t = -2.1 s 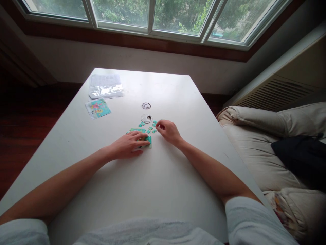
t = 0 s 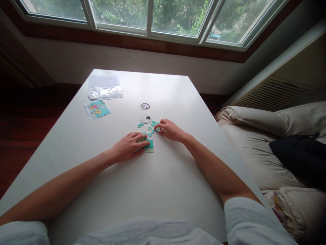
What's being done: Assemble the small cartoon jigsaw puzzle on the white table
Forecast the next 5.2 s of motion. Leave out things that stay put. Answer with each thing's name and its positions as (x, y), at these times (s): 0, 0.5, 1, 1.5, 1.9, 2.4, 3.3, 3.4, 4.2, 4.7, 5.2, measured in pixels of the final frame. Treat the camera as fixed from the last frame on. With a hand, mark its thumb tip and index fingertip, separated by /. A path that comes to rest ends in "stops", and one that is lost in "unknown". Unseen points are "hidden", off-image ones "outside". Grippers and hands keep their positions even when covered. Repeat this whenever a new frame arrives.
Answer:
teal jigsaw edge piece: (156, 129) (156, 129) (153, 132) (152, 139) (152, 140) (152, 142) hidden hidden hidden hidden hidden
left hand: (143, 149)/(150, 145) (143, 150)/(150, 149) (143, 149)/(150, 147) (143, 150)/(150, 148) (143, 149)/(150, 148) (143, 150)/(150, 148) (141, 146)/(148, 145) (141, 146)/(148, 145) (142, 149)/(150, 147) (144, 156)/(153, 151) (145, 156)/(152, 151)
right hand: (159, 132)/(155, 130) (159, 132)/(156, 130) (156, 133)/(154, 133) (155, 139)/(153, 139) (154, 140)/(153, 140) (153, 135)/(150, 134) (159, 133)/(154, 135) (159, 132)/(155, 133) (157, 134)/(155, 134) (154, 136)/(153, 136) (154, 136)/(153, 136)

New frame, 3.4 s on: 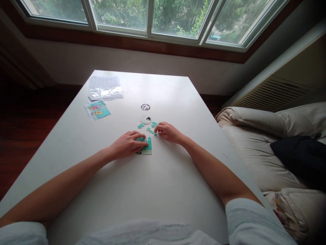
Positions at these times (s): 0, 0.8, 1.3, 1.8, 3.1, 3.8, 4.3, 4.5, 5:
left hand: (142, 147)/(148, 146) (143, 150)/(150, 147) (145, 157)/(153, 152) (145, 157)/(153, 152) (146, 155)/(154, 149) (142, 142)/(145, 135) stops
right hand: (159, 133)/(155, 134) (157, 135)/(156, 135) (154, 137)/(153, 137) (155, 137)/(154, 137) (163, 123)/(159, 122) (162, 126)/(161, 125) (162, 125)/(159, 125) (162, 125)/(158, 123) (154, 134)/(148, 131)

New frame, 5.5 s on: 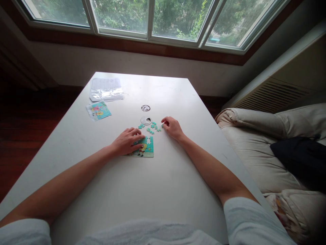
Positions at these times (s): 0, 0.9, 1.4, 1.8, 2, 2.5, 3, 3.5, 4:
small teal jigsaw piece: (143, 126) (143, 126) (145, 129) (145, 131) (145, 132) (145, 133) (145, 137) hidden hidden
left hand: (142, 145)/(146, 139) (140, 135)/(143, 129) (144, 141)/(149, 134) (144, 142)/(149, 135) (143, 143)/(148, 135) (143, 142)/(148, 136) (143, 143)/(146, 141) stops
right hand: (165, 125)/(162, 123) (148, 135)/(144, 128) (151, 132)/(149, 130) (154, 130)/(150, 129) (154, 130)/(150, 129) (153, 130)/(151, 129) (154, 131)/(152, 129) (155, 130)/(153, 130) (151, 134)/(148, 135)

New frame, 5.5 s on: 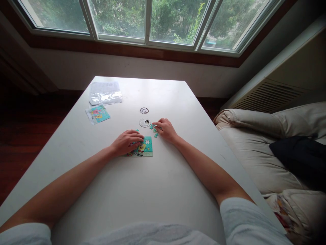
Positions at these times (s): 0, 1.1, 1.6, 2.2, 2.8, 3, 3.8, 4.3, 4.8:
small teal jigsaw piece: (152, 127) (151, 129) (151, 129) (151, 129) (151, 129) (152, 130) (152, 132) (148, 135) (144, 140)
right hand: (156, 127)/(153, 125) (157, 129)/(157, 129) (158, 127)/(156, 126) (160, 126)/(155, 125) (155, 129)/(150, 128) (154, 130)/(151, 129) (154, 131)/(153, 131) (150, 137)/(149, 137) (147, 141)/(145, 141)

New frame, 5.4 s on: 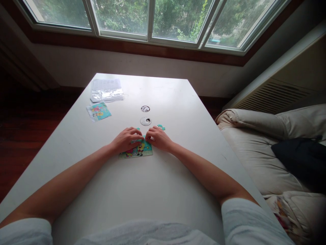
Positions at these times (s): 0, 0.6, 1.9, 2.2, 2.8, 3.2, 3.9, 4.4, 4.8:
partly assembled cartoon jigsaw puzzle: (137, 146) (137, 146) (138, 147) (136, 146) (140, 145) (143, 143) (149, 144) (149, 138) (150, 136)
left hand: (140, 142)/(144, 140) (140, 142)/(145, 140) (139, 146)/(145, 145) (139, 146)/(143, 145) (141, 148)/(147, 143) (142, 146)/(143, 143) (144, 149)/(149, 145) (144, 145)/(150, 136) (144, 143)/(149, 134)
right hand: (147, 139)/(147, 140) (149, 142)/(148, 142) (157, 127)/(156, 131) (163, 122)/(162, 125) (163, 130)/(161, 130) (163, 133)/(161, 133) (155, 130)/(154, 120) (152, 124)/(152, 115) (155, 124)/(155, 120)

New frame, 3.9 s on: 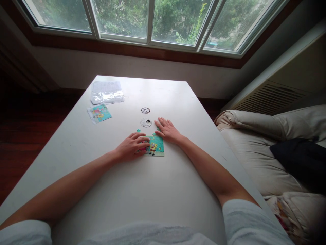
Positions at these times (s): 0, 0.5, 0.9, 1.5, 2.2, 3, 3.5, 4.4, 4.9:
partly assembled cartoon jigsaw puzzle: (151, 146) (150, 140) (151, 138) (151, 138) (149, 139) (150, 136) stops
small teal jigsaw piece: (138, 131) hidden hidden hidden (135, 129) (133, 132) (133, 134) (138, 137) (139, 139)
left hand: (145, 151)/(150, 146) (146, 147)/(151, 138) (146, 144)/(150, 135) (143, 139)/(145, 134) (133, 131)/(136, 130) (133, 133)/(134, 131) (131, 134)/(133, 134) (137, 139)/(138, 139) (137, 139)/(139, 140)
right hand: (155, 132)/(155, 122) (153, 125)/(153, 117) (156, 126)/(156, 122) (156, 129)/(153, 129) (153, 135)/(152, 130) (155, 131)/(153, 127) stops

